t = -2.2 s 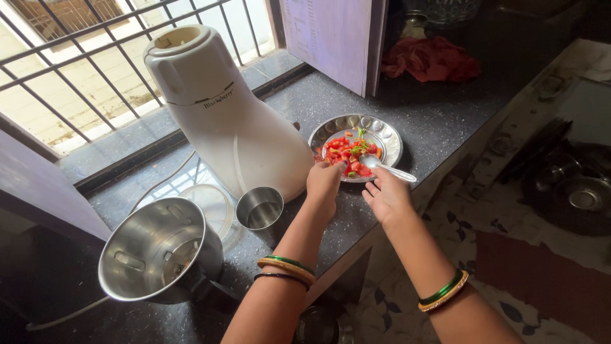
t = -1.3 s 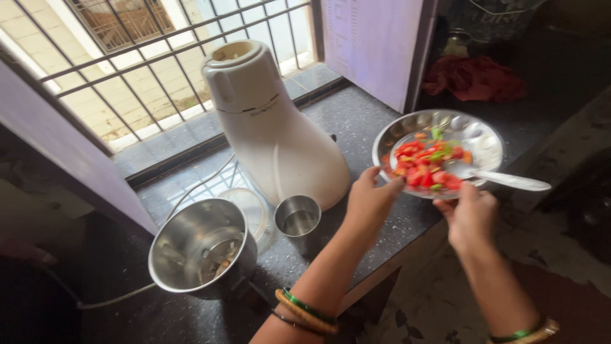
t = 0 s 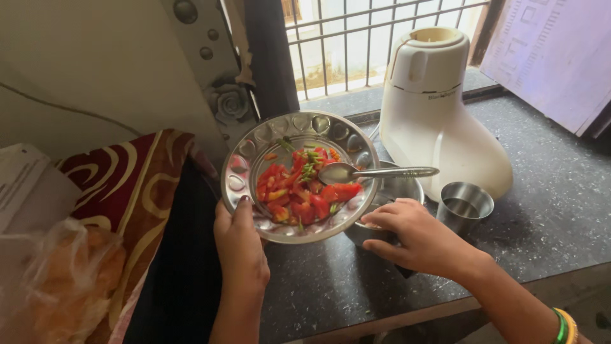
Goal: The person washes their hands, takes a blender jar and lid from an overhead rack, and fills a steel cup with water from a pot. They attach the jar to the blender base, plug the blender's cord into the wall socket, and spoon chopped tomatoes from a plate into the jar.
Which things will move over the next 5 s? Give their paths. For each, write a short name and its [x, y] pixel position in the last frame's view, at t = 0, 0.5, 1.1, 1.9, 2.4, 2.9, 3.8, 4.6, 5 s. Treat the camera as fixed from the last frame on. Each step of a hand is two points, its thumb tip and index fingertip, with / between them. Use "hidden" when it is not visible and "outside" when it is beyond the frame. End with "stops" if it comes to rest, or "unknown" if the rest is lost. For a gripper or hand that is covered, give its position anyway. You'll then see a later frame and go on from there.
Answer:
round steel plate: [301, 177] [327, 161] [369, 135] [363, 130] stops
steel spoon: [377, 173] [407, 160] [438, 147] [417, 162] [450, 129] [426, 158] [411, 159] [390, 169] [387, 171]
steel blender jar with black handle: [384, 205] [373, 222] [366, 208] stops
chopped tomatoes with green chillies: [302, 189] [328, 174] [365, 151] [358, 146] stops
left hand: [243, 199]/[246, 186] [268, 179]/[271, 166] [308, 140]/[317, 137] [307, 131]/[322, 132] stops
right hand: [371, 242]/[367, 219] [379, 238]/[370, 224] [464, 137]/[449, 143] [429, 154]/[417, 161] [464, 127]/[454, 131] [438, 152]/[429, 157] [415, 159]/[411, 154] [393, 173]/[389, 166] [394, 176]/[389, 170]

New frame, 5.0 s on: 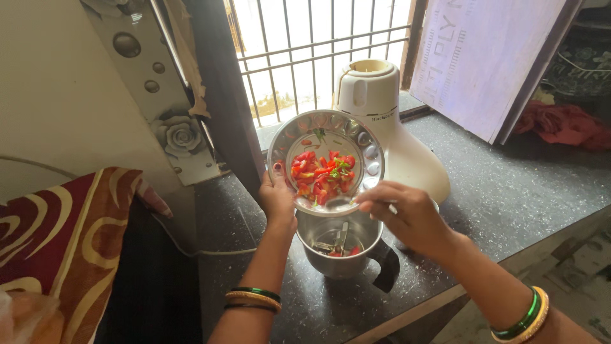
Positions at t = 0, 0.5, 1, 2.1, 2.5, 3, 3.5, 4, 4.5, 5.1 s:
round steel plate: [326, 162] [323, 161] [316, 155] [320, 149] [323, 151] [327, 153] stops
steel spoon: [355, 202] [327, 181] [325, 166] [345, 176] [354, 179] [380, 160] [373, 172] [374, 174] [374, 179] [378, 162]
chopped tomatoes with green chillies: [322, 176] [313, 174] [308, 171] [317, 165] [319, 164] [324, 170] [323, 171] stops
left hand: [274, 167]/[286, 166] [273, 165]/[285, 166] [264, 161]/[274, 158] [268, 160]/[278, 158] stops
right hand: [363, 207]/[357, 201] [330, 185]/[328, 180] [325, 168]/[324, 161] [348, 176]/[345, 171] [361, 177]/[356, 175] [387, 157]/[383, 157] [376, 167]/[374, 166] [379, 168]/[374, 169] [379, 169]/[373, 173] [378, 159]/[381, 155]

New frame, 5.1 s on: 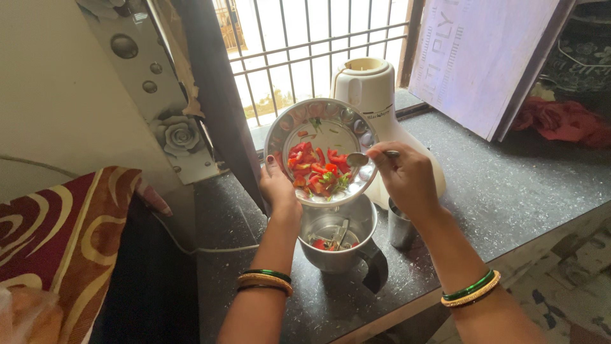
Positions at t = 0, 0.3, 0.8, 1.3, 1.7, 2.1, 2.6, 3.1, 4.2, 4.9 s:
steel spoon: [370, 157] [363, 170] [358, 175] [355, 174] [351, 182] [347, 182] [352, 160] [350, 170] stops
right hand: [370, 154]/[373, 150] [363, 164]/[364, 161] [359, 170]/[358, 167] [356, 170]/[355, 167] [351, 177]/[350, 176] [350, 176]/[348, 174] [355, 160]/[354, 156] [350, 170]/[350, 166] [354, 171]/[353, 169] [355, 169]/[355, 166]

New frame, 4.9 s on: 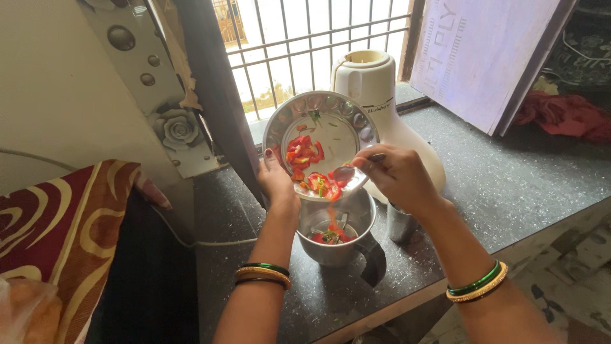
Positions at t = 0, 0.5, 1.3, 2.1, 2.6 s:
steel spoon: [357, 166] [357, 137] [364, 164] [347, 111] [357, 107]
right hand: [358, 164]/[358, 161] [353, 135]/[355, 130] [364, 155]/[361, 158] [348, 110]/[351, 107] [362, 101]/[358, 107]

